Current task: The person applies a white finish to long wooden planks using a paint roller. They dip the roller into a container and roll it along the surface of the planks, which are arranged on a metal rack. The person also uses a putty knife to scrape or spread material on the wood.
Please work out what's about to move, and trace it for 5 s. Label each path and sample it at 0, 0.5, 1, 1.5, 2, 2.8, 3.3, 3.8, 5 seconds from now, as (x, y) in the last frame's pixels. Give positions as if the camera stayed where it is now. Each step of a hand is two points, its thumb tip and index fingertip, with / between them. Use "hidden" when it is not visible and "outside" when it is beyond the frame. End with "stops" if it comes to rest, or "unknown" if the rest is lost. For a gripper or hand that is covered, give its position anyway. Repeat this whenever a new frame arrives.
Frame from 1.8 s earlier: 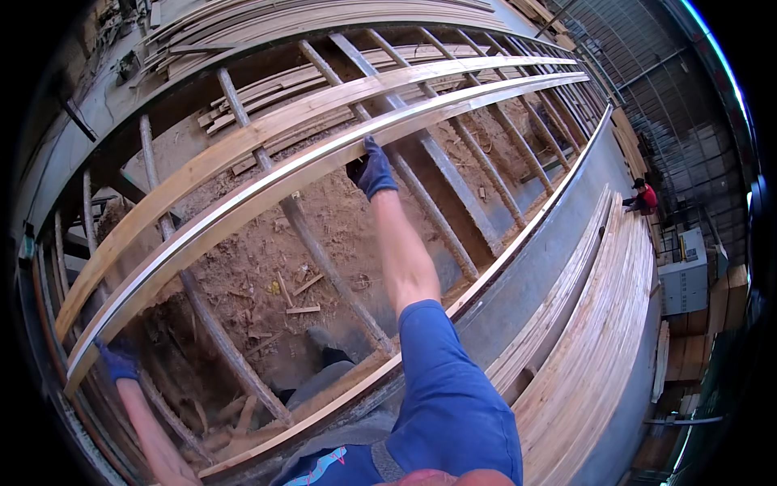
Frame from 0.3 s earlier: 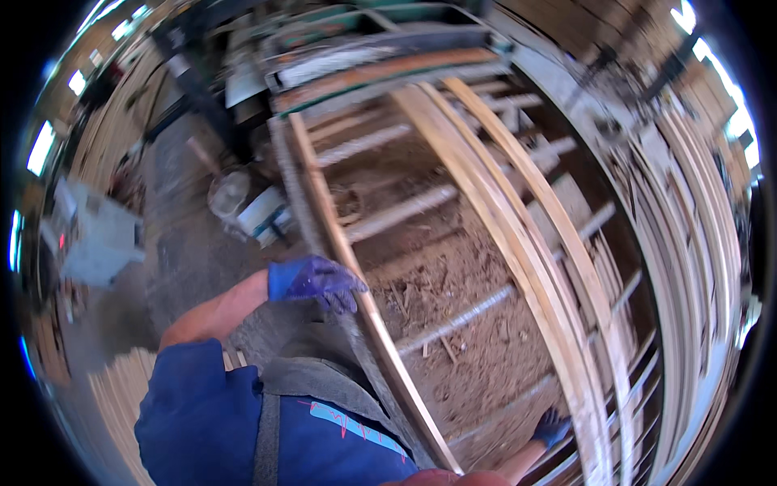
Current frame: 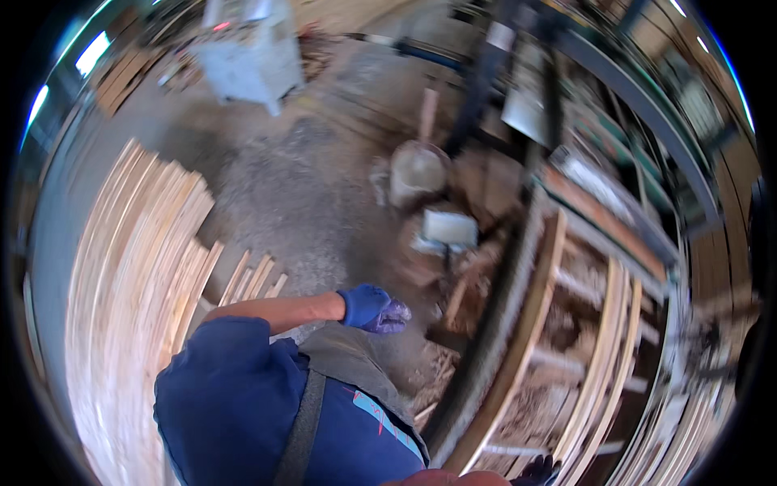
bundle of long wooden planks: (152, 286) (152, 286) (152, 286) (152, 286) (196, 240) (164, 283) (223, 363) (242, 376) outside
left hand: (398, 328)/(405, 315) (264, 156)/(267, 150) (188, 217)/(199, 218) (192, 192)/(201, 191) (196, 180)/(206, 181) (187, 222)/(191, 215) (241, 268)/(243, 266) (324, 210)/(321, 206) (556, 352)/(547, 350)
right hand: (557, 467)/(554, 459) (387, 252)/(386, 255) (283, 104)/(285, 109) (211, 146)/(220, 148) (215, 179)/(224, 180) (194, 182)/(206, 185) (256, 218)/(267, 214) (230, 318)/(251, 311) (484, 451)/(498, 437)

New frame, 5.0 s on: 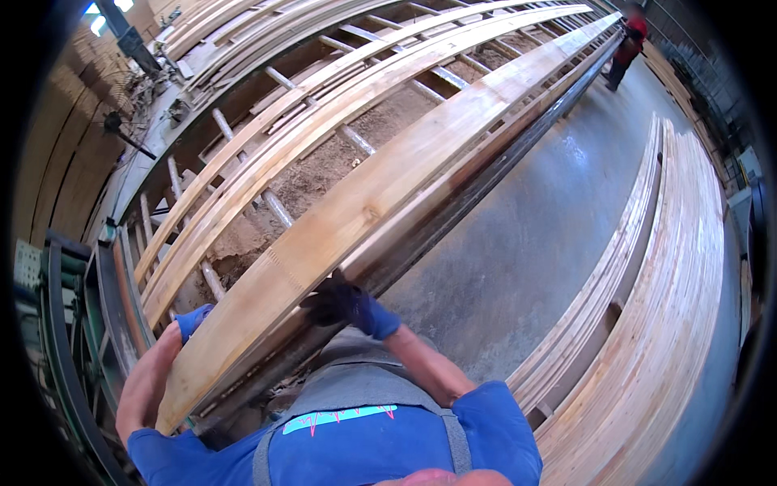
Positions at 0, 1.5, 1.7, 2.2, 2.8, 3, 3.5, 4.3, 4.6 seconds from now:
bundle of long wooden planks: (395, 182) (288, 318) (282, 327) (242, 356) (247, 344) (289, 300) (413, 208) hidden hidden
long wooden plank: hidden hidden hidden hidden hidden hidden (378, 178) (350, 167) (371, 181)
left hand: (226, 322)/(235, 323) (261, 399)/(236, 405) (230, 421)/(215, 430) (192, 420)/(185, 416) (188, 399)/(183, 402) (194, 410)/(186, 407) (199, 420)/(190, 411) unknown
right hand: (332, 284)/(312, 285) (320, 232)/(333, 226) (309, 237)/(324, 228) (276, 284)/(273, 290) (275, 263)/(287, 261) (254, 273)/(273, 268) (240, 281)/(259, 275) (237, 271)/(249, 262) (261, 293)/(254, 270)

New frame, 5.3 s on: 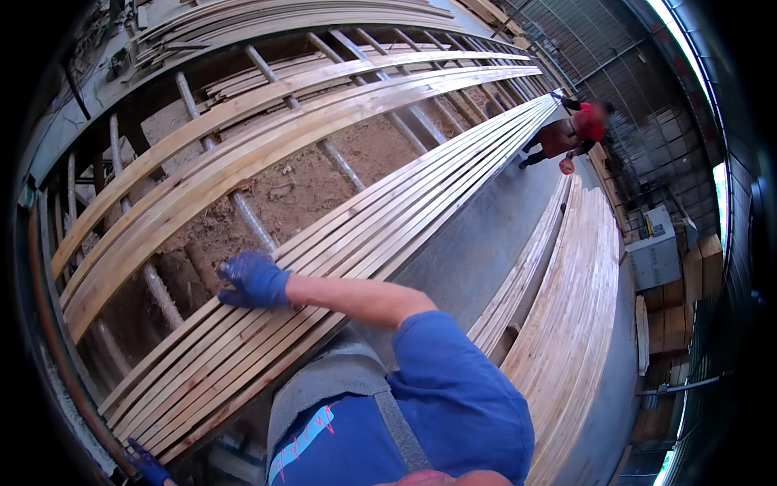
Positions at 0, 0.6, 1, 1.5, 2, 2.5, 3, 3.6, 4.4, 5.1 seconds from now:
bundle of long wooden planks: (364, 243) (238, 334) (198, 363) stops
long wooden plank: (346, 209) (203, 301) (168, 296) (168, 296) (168, 296) (168, 296) (168, 296) (168, 296) hidden hidden
paint roller with teal reservoir box: (237, 462) (237, 462) (237, 462) (231, 462) outside (315, 286) (98, 436) (315, 329) (136, 439) (124, 443)
left hand: (138, 440)/(122, 428) (168, 466)/(156, 475) (341, 453)/(341, 451) (419, 470)/(422, 458) (348, 465)/(348, 455) (360, 438)/(365, 431) (326, 451)/(327, 443) (314, 433)/(315, 431) (201, 467)/(187, 478) (153, 442)/(136, 453)
right hand: (233, 294)/(243, 280) (236, 285)/(242, 280) (221, 349)/(205, 342) (240, 445)/(240, 438) (234, 461)/(227, 452) (338, 252)/(339, 254) (102, 406)/(109, 397) (344, 300)/(333, 289) (147, 399)/(145, 393) (138, 405)/(140, 400)

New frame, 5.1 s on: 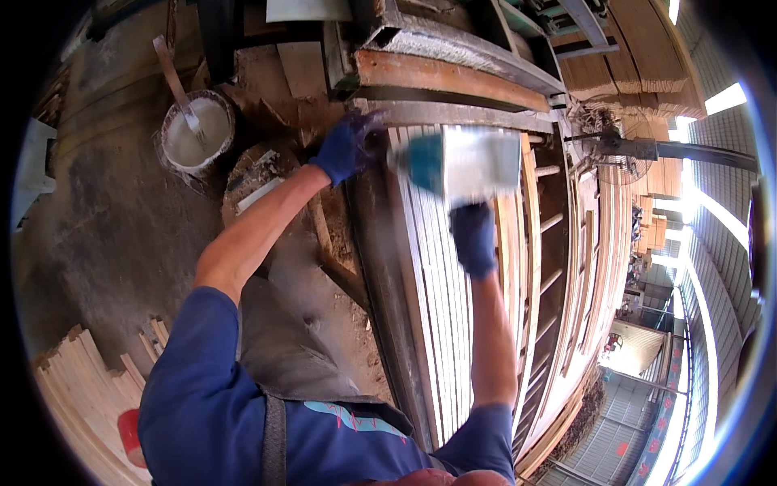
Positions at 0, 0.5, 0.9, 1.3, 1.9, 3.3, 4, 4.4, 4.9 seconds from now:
paint roller with teal reservoir box: (459, 165) (458, 294) (456, 445) (472, 435) (495, 297) outside outside outside outside
left hand: (378, 149)/(387, 115) (371, 126)/(384, 106) (332, 65)/(341, 52) (335, 103)/(348, 83) (296, 247)/(298, 227) outside/(352, 485) outside outside outside
right hand: (458, 209)/(454, 209) (455, 331)/(454, 328) (455, 464)/(454, 459) (468, 449)/(471, 448) (493, 318)/(489, 305) outside outside outside outside

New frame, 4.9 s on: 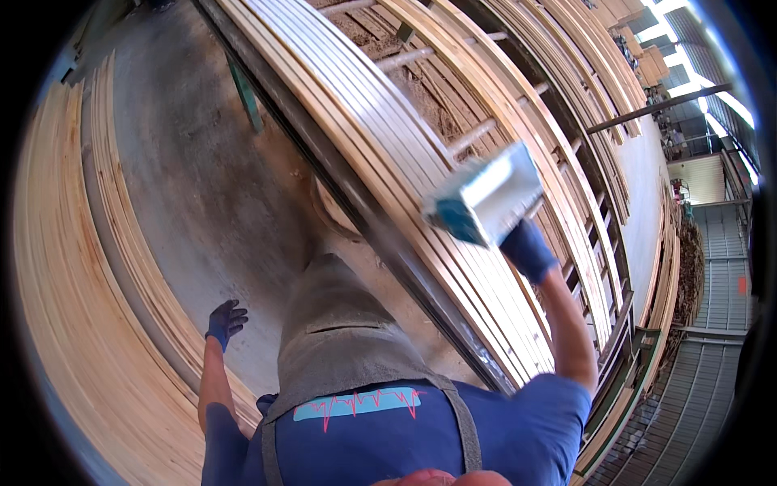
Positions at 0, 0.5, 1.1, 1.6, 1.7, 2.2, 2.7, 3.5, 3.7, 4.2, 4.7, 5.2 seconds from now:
paint roller with teal reservoir box: (486, 198) (521, 261) (576, 404) (578, 410) (580, 416) (577, 423) (573, 434) (540, 314) (487, 247) (543, 377) (572, 438) (566, 421)
left hand: (231, 304)/(238, 304) (311, 404)/(313, 400) (412, 421)/(409, 415) (539, 409)/(537, 407) (540, 407)/(536, 407) (540, 398)/(540, 391) (541, 405)/(538, 395) (401, 407)/(397, 402) (364, 426)/(364, 424) (367, 417)/(368, 415) (423, 423)/(417, 422) (419, 422)/(415, 421)
right hand: (493, 228)/(489, 218) (526, 288)/(523, 276) (575, 416)/(576, 410) (577, 418)/(577, 414) (579, 425)/(580, 421) (574, 436)/(576, 433) (570, 445)/(572, 442) (537, 334)/(534, 327) (502, 262)/(496, 241) (548, 392)/(548, 387) (572, 448)/(573, 445) (565, 432)/(566, 431)

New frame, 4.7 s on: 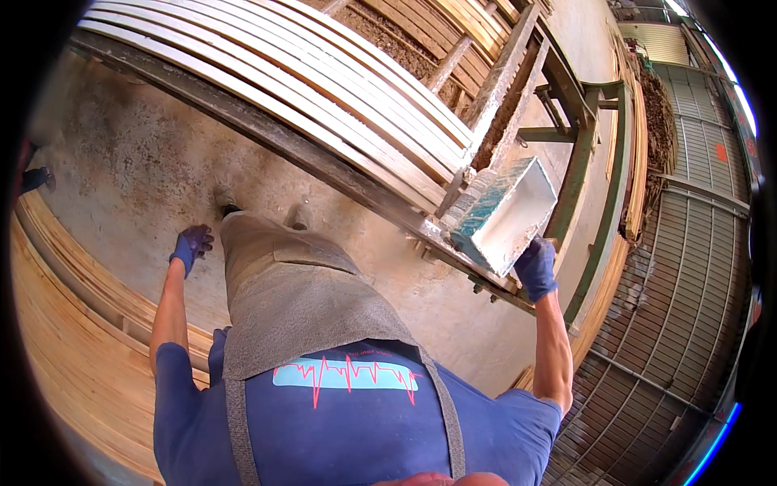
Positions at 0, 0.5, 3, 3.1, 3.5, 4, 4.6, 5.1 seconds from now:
paint roller with teal reservoir box: (501, 217) (454, 164) hidden hidden hidden hidden hidden hidden
right hand: (510, 244)/(511, 237) (468, 197)/(468, 194) unknown

